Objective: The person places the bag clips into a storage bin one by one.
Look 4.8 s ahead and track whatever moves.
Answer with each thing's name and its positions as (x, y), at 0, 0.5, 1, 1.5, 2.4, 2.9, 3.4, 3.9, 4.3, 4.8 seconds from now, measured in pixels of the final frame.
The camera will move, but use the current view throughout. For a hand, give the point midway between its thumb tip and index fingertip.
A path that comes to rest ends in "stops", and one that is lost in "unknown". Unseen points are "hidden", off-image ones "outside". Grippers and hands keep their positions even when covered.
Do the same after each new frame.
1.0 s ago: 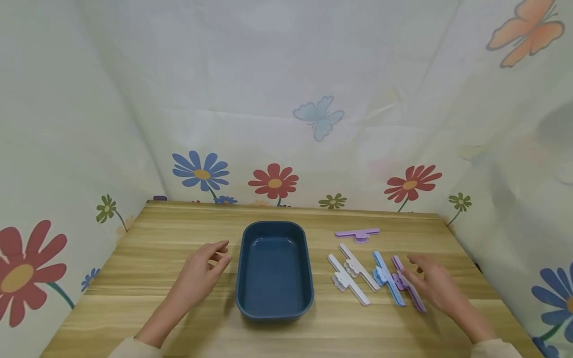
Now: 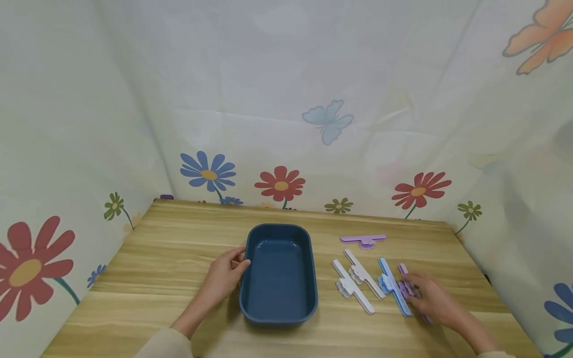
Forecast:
purple bag clip: (410, 288) (410, 288) (409, 289) (413, 292) (416, 282) (414, 278) (407, 273) (395, 268) (387, 263) (376, 258)
right hand: (394, 285) (394, 284) (394, 284) (395, 284) (402, 268) (401, 265) (395, 260) (383, 254) (376, 250) (365, 247)

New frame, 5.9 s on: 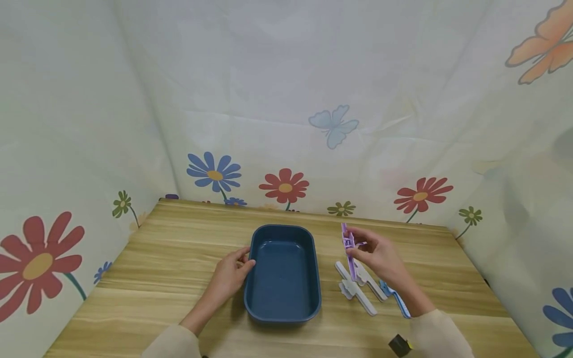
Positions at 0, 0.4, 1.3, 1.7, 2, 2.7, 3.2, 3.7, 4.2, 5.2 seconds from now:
purple bag clip: (349, 250) (337, 248) (304, 249) (294, 249) (284, 249) (272, 247) (269, 248) (266, 257) (266, 266) (266, 283)
right hand: (339, 239) (327, 238) (295, 238) (285, 237) (274, 238) (262, 234) (259, 236) (258, 246) (258, 253) (257, 264)

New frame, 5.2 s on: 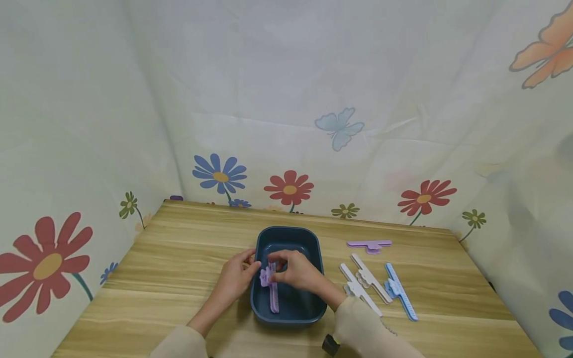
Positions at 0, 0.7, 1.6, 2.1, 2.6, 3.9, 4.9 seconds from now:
right hand: (263, 265) (262, 266) (265, 242) (266, 231) (267, 225) (306, 217) (341, 219)

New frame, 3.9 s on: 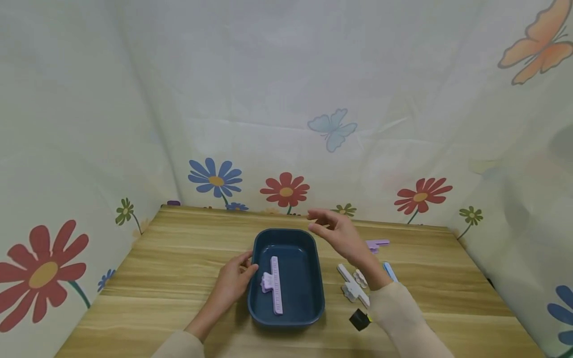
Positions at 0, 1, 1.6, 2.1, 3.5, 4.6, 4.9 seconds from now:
right hand: (301, 219) (337, 220) (355, 221) (373, 227) (404, 231) (389, 253) (386, 261)

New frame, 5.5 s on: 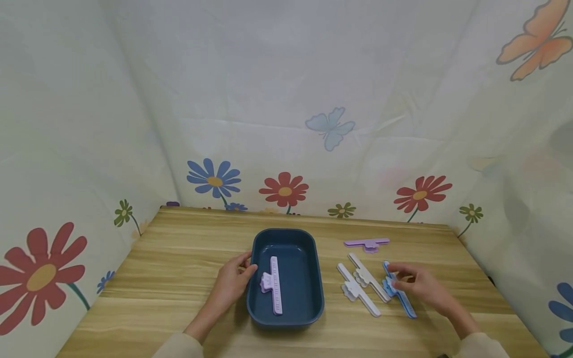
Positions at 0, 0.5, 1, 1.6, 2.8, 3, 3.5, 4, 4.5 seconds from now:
blue bag clip: (397, 288) (397, 288) (397, 289) (397, 288) (397, 287) (398, 285) (402, 275) (404, 262) (408, 247)
right hand: (380, 272) (377, 278) (378, 282) (379, 284) (383, 275) (385, 271) (390, 260) (392, 247) (397, 233)

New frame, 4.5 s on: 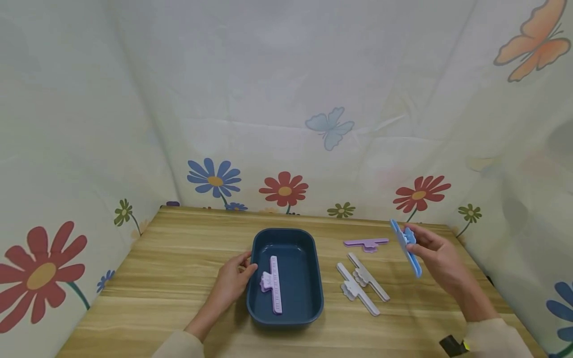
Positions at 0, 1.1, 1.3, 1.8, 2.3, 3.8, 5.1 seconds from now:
blue bag clip: (407, 247) (413, 239) (409, 240) (399, 240) (382, 240) (333, 234) (304, 236)
right hand: (396, 233) (404, 226) (400, 227) (389, 227) (372, 228) (324, 224) (296, 223)

